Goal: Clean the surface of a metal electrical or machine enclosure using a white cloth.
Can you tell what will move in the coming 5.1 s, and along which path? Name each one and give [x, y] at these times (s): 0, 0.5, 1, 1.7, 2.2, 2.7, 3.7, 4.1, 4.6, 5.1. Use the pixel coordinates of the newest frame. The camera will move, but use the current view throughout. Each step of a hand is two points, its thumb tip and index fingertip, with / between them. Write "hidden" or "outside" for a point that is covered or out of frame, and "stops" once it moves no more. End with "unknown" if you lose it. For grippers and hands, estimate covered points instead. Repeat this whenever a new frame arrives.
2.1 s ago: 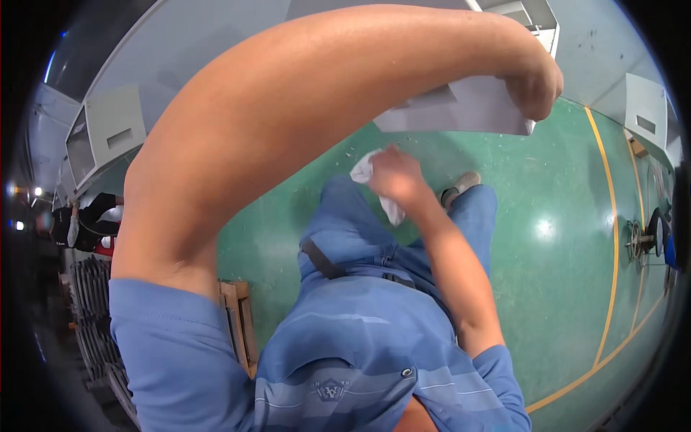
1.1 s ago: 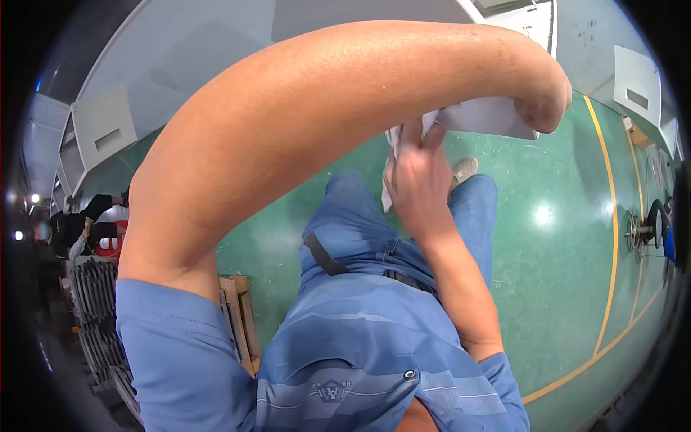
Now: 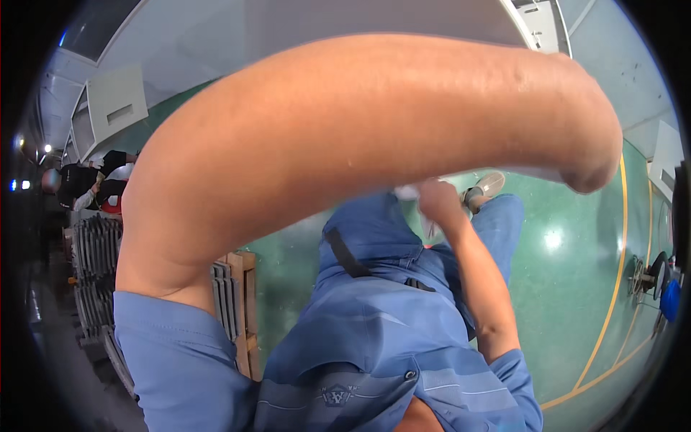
white cloth: [410, 195] [370, 184] [438, 195] [446, 212] [405, 191] [420, 163] [353, 122] [281, 70] [248, 58] [366, 84]
light gray metal enclosure: [432, 24] [395, 24] [392, 34] [351, 28] [347, 83] [314, 105] [250, 77] [243, 70] [286, 3] [252, 49]
left hand: [572, 150]/[560, 141] [561, 166]/[531, 142] [359, 165]/[333, 150] [506, 77]/[472, 52] [340, 154]/[336, 153] [287, 259]/[273, 189] [226, 194]/[247, 160] [223, 188]/[245, 146] [202, 156]/[227, 124] [197, 166]/[225, 145]
right hand: [421, 195]/[416, 184] [370, 200]/[371, 190] [447, 200]/[436, 195] [450, 212]/[444, 211] [388, 227]/[409, 198] [415, 159]/[409, 156] [341, 141]/[343, 121] [296, 118]/[304, 71] [259, 114]/[258, 50] [368, 75]/[374, 70]

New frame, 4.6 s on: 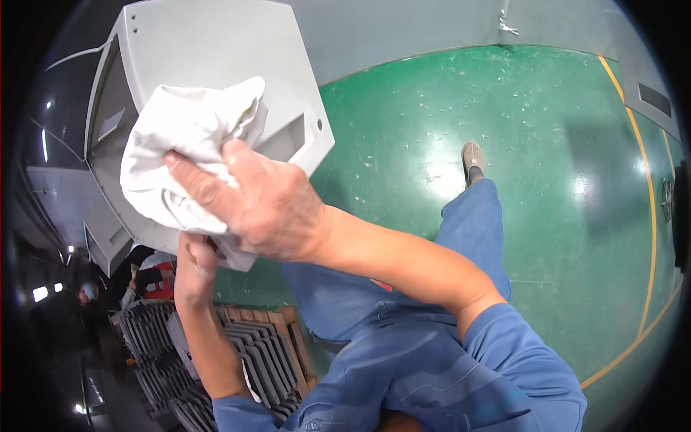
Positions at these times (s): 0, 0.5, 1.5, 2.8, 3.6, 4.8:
white cloth: [189, 146] [341, 106] [278, 164] [293, 189] [392, 211] [393, 234]
light gray metal enclosure: [211, 70] [208, 133] [201, 184] [191, 186] [163, 171] [163, 171]
left hand: [191, 247]/[215, 199] [193, 255]/[221, 219] [202, 245]/[212, 219] [148, 267]/[187, 229] [158, 214]/[147, 209] [381, 216]/[369, 196]
right hand: [226, 191]/[190, 137] [338, 96]/[343, 89] [293, 182]/[276, 165] [287, 195]/[296, 187] [407, 181]/[381, 178] [396, 244]/[391, 209]

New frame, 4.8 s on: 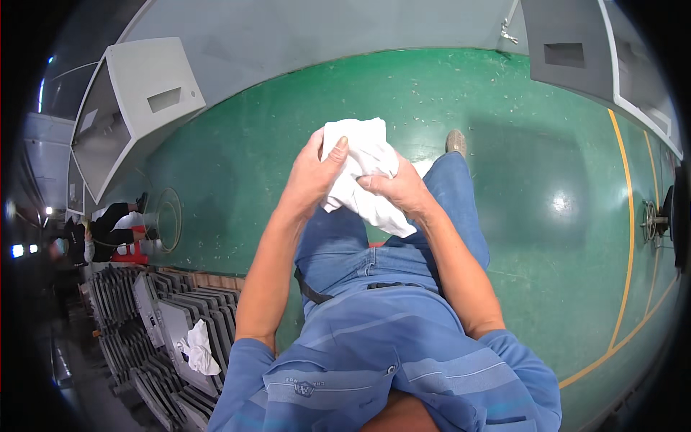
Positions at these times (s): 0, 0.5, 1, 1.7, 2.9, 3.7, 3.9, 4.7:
white cloth: [362, 171] [380, 168] [421, 168] [479, 175] [507, 167] [483, 158] [589, 156] [474, 89]
light gray metal enclosure: [599, 59] [599, 59] [599, 59] [599, 59] [554, 61] [508, 55] [501, 51] [556, 92]
left hand: [350, 143]/[340, 128] [352, 138]/[349, 123] [393, 122]/[408, 118] [450, 79]/[452, 59] [576, 73]/[561, 55] [602, 86]/[583, 62] [623, 85]/[579, 65] [622, 120]/[607, 104]
right hand: [364, 180]/[363, 148] [408, 146]/[377, 141] [430, 167]/[415, 155] [486, 197]/[477, 195] [534, 171]/[519, 150] [497, 145]/[497, 141] [584, 156]/[591, 153] [462, 105]/[469, 95]

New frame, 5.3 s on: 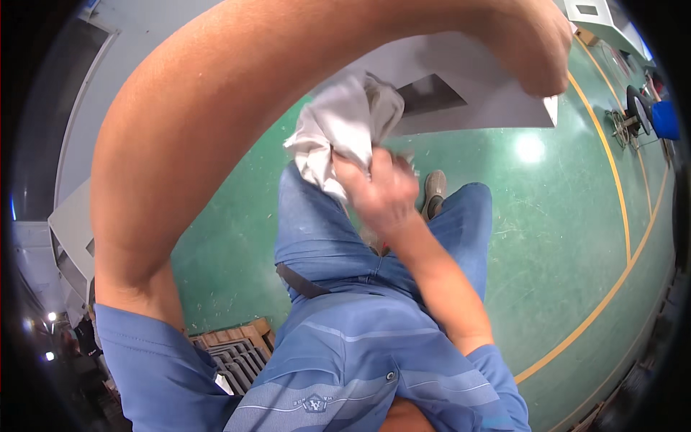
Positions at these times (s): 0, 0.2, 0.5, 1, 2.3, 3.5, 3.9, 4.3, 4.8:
white cloth: [340, 127] [388, 150] [325, 165] [411, 154] [443, 162] [461, 152] [461, 132] [399, 40] [380, 104]
light gray metal enclosure: [448, 76] [433, 75] [358, 73] [330, 74] outside [247, 14] outside outside outside
left hand: [510, 68]/[494, 58] [510, 64]/[497, 57] [469, 46]/[456, 44] [421, 35]/[408, 38] [289, 82]/[251, 93] outside outside/[393, 13] outside/[388, 20] [400, 22]/[379, 51]
right hand: [354, 164]/[344, 151] [402, 166]/[398, 155] [351, 183]/[336, 165] [400, 153]/[399, 147] [460, 154]/[447, 148] [464, 153]/[452, 145] [456, 134]/[456, 118] [401, 77]/[412, 38] [382, 103]/[380, 95]

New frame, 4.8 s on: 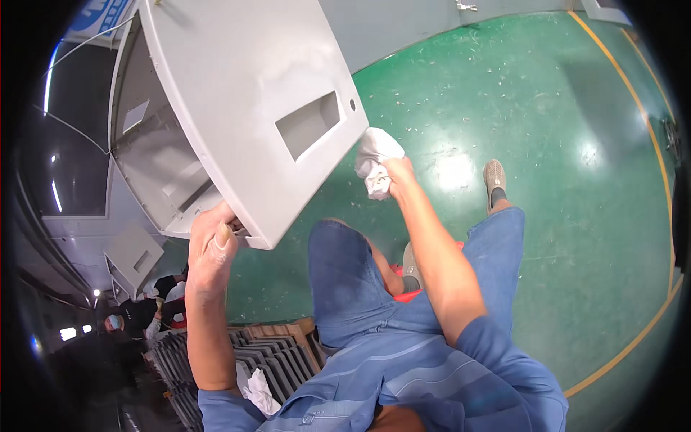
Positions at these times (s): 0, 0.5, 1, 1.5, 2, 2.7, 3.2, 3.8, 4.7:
white cloth: [377, 159] [200, 125] [216, 111] [323, 148] [276, 118] [299, 137] [262, 124] [192, 142] [236, 94]
light gray metal enclosure: [232, 113] [162, 134] [169, 145] [173, 141] [164, 152] [163, 158] [159, 149] stops
left hand: [246, 219]/[288, 190] [198, 198]/[237, 187] [193, 235]/[227, 223] [193, 208]/[226, 206] [191, 235]/[222, 223] [191, 253]/[220, 235] [188, 243]/[216, 226] [197, 221]/[220, 209] [207, 183]/[221, 181]
right hand: [377, 159]/[377, 146] [214, 170]/[212, 131] [219, 140]/[221, 105] [309, 126]/[316, 132] [273, 111]/[278, 107] [283, 101]/[295, 106] [263, 135]/[260, 131] [208, 142]/[196, 125] [230, 94]/[242, 97]

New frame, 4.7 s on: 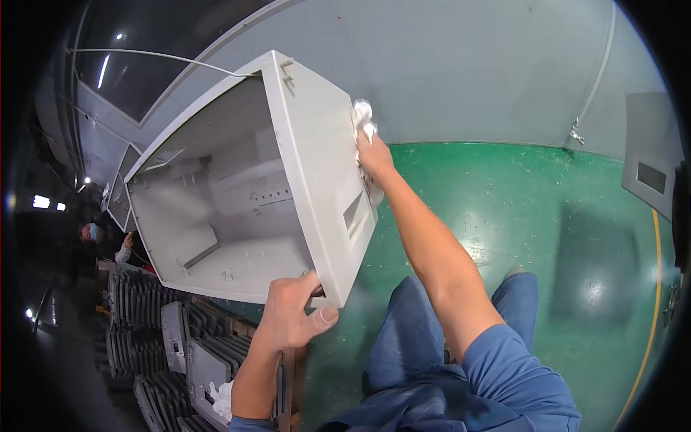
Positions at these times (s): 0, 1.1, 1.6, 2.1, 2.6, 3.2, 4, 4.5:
white cloth: [364, 130] [354, 149] [262, 211] [314, 202] [291, 310] [386, 306] [398, 321] [425, 327]
light gray metal enclosure: [265, 184] [266, 175] [226, 201] [231, 206] [234, 198] [209, 179] [160, 306] [160, 306]
left hand: [341, 308]/[334, 276] [282, 278]/[289, 263] [236, 267]/[259, 248] [195, 296]/[240, 275] [200, 256]/[227, 255] [208, 202]/[212, 200] outside/[194, 416] outside
right hand: [360, 129]/[365, 135] [349, 136]/[349, 137] [272, 219]/[273, 191] [309, 210]/[318, 203] [287, 296]/[293, 294] [391, 281]/[376, 281] [408, 294]/[389, 293] [433, 304]/[414, 303]

